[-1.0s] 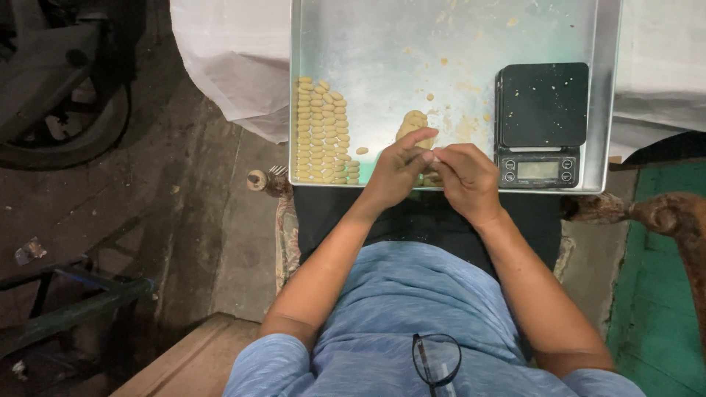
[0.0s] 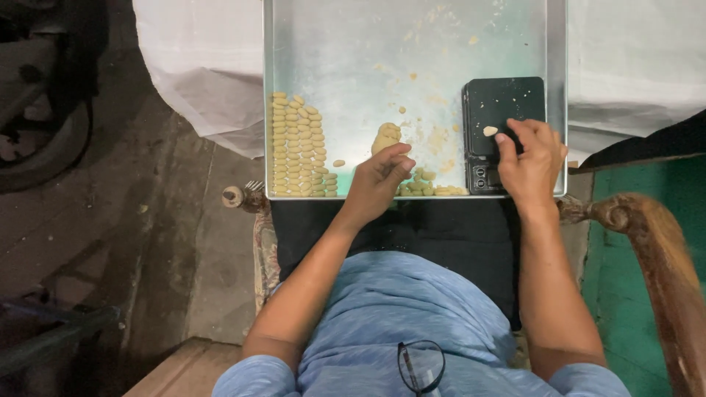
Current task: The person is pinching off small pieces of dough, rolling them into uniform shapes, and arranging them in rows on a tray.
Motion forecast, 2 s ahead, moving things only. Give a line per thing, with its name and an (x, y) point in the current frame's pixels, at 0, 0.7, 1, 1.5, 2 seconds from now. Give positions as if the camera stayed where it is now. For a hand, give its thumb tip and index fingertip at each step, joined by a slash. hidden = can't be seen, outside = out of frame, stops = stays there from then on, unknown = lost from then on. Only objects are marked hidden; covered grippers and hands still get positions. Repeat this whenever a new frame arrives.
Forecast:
small pale dough piece: (490, 131) (406, 156) (410, 165) (403, 163) (403, 166)
right hand: (498, 137)/(507, 125) (408, 161)/(403, 162) (409, 165)/(412, 155) (402, 167)/(404, 156) (406, 166)/(404, 168)

